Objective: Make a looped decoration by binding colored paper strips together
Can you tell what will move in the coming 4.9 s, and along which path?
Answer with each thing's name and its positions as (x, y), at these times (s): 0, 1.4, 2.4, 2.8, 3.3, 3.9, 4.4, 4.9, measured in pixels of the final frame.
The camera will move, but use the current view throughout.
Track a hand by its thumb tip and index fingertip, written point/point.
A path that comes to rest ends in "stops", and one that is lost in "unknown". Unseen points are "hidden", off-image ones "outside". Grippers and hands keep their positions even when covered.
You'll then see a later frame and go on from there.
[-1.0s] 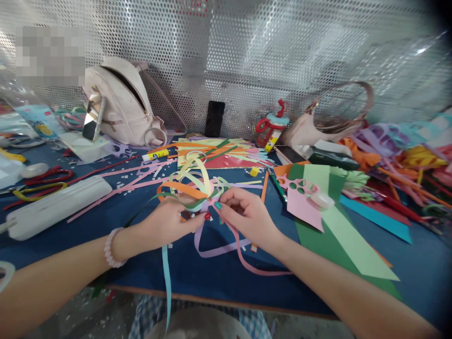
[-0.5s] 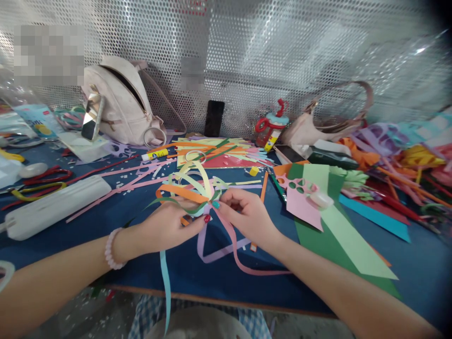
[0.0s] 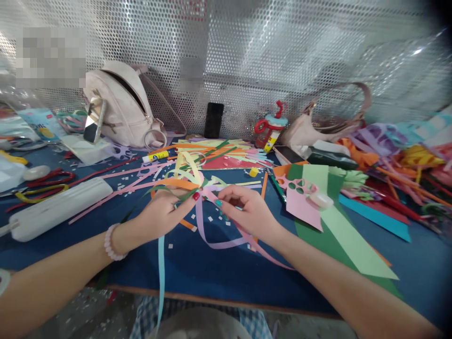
bundle of looped multicolored paper strips: (192, 188) (175, 161) (156, 150) (141, 142) (158, 150) (182, 171) (193, 186) (195, 192)
light blue paper strip: hidden (221, 204) (221, 204) (209, 200) (209, 185) (221, 206) (214, 205) (262, 208)
left hand: (198, 196)/(191, 214) (180, 165)/(184, 164) (167, 155)/(168, 151) (154, 149)/(152, 144) (168, 157)/(168, 151) (190, 175)/(194, 180) (203, 199)/(207, 202) (206, 208)/(208, 205)
right hand: (218, 203)/(218, 203) (242, 181)/(237, 177) (234, 209)/(237, 210) (236, 210)/(231, 205) (239, 195)/(231, 191) (237, 190)/(243, 200) (216, 215)/(226, 225) (212, 226)/(218, 235)

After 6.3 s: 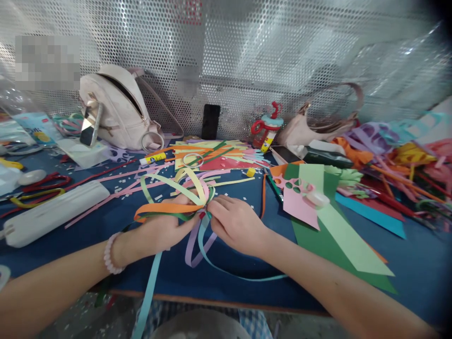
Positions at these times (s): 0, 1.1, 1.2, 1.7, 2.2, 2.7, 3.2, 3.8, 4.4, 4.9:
bundle of looped multicolored paper strips: (194, 203) (191, 195) (190, 193) (190, 191) (189, 192) (189, 191) (191, 191) (192, 192) (193, 193) (196, 195)
light blue paper strip: (230, 274) (231, 280) (225, 274) (241, 259) (226, 253) (222, 249) (227, 250) stops
left hand: (200, 215)/(202, 209) (198, 206)/(197, 206) (197, 202)/(195, 204) (197, 203)/(199, 203) (198, 201)/(198, 211) (196, 198)/(198, 205) (196, 199)/(200, 198) (199, 201)/(203, 207) (199, 202)/(205, 204) (204, 205)/(207, 207)
right hand: (212, 213)/(212, 220) (226, 204)/(232, 213) (225, 205)/(227, 212) (216, 213)/(225, 216) (215, 208)/(217, 207) (214, 207)/(208, 206) (216, 199)/(220, 201) (215, 201)/(219, 201) (216, 201)/(219, 201) (212, 199)/(218, 203)

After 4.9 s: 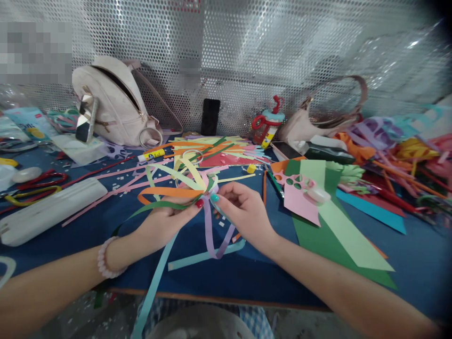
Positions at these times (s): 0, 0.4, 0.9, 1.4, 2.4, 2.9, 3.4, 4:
bundle of looped multicolored paper strips: (196, 192) (194, 188) (162, 154) (156, 149) (146, 146) (143, 148) (155, 158) (165, 161)
light blue paper strip: (231, 249) (240, 251) (215, 213) (231, 171) (209, 167) (210, 180) (210, 207) (216, 208)
pale yellow paper strip: (226, 180) (226, 180) (226, 180) (226, 180) (226, 180) (226, 180) (217, 182) (218, 178)
left hand: (204, 202)/(207, 204) (193, 195)/(198, 196) (164, 160)/(165, 159) (162, 155)/(159, 150) (157, 149)/(155, 147) (155, 148)/(155, 147) (166, 156)/(167, 156) (175, 166)/(178, 163)
right hand: (213, 197)/(219, 200) (211, 198)/(218, 196) (211, 212)/(214, 216) (245, 173)/(244, 171) (240, 178)/(240, 175) (242, 175)/(239, 176) (253, 178)/(248, 175) (254, 173)/(253, 169)

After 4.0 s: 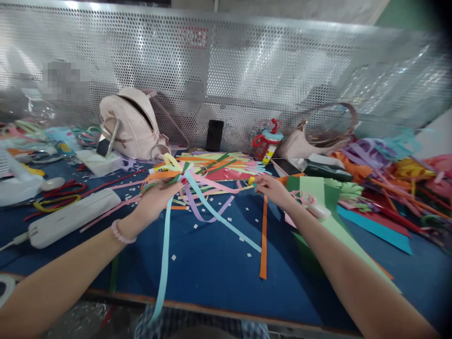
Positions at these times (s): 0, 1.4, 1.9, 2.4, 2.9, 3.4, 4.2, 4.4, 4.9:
bundle of looped multicolored paper strips: (177, 175) (202, 200) (201, 204) (200, 202) (203, 206) (204, 206) (204, 209) stops
light blue paper strip: (220, 218) (212, 208) (210, 209) (209, 211) hidden hidden hidden hidden hidden
pale yellow paper strip: (222, 191) (241, 244) (231, 249) (229, 243) (222, 247) (225, 246) (223, 246) stops
left hand: (185, 180)/(187, 177) (207, 210)/(209, 209) (207, 213)/(208, 216) (207, 210)/(206, 212) (208, 212)/(207, 218) (209, 216)/(211, 217) (207, 217)/(210, 221) (207, 218)/(207, 224) (207, 219)/(207, 223)
right hand: (255, 187)/(254, 184) (222, 208)/(223, 205) (217, 213)/(216, 210) (222, 211)/(220, 208) (219, 214)/(218, 215) (219, 212)/(216, 210) (218, 214)/(210, 211) (218, 214)/(211, 214) (219, 214)/(210, 215)

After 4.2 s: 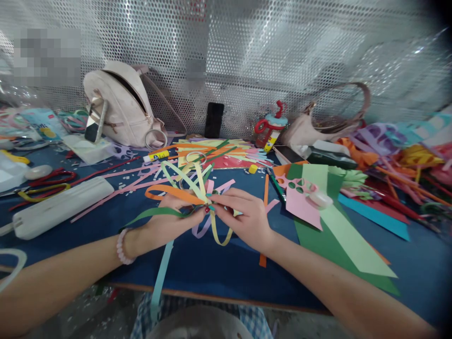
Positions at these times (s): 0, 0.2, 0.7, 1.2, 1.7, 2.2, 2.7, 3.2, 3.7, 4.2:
left hand: (204, 207)/(208, 211) (205, 208)/(204, 214) (205, 209)/(205, 213) (205, 209)/(204, 215) (205, 209)/(205, 215) (205, 210)/(202, 220) (206, 211)/(207, 217) stops

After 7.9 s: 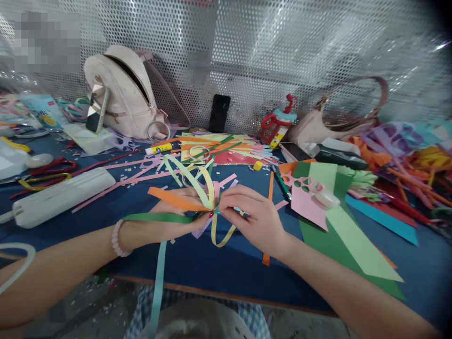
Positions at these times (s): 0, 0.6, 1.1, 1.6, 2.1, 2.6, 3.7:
pale yellow paper strip: (220, 244) (220, 244) (221, 243) (219, 245) (217, 247) (208, 226) (208, 227)

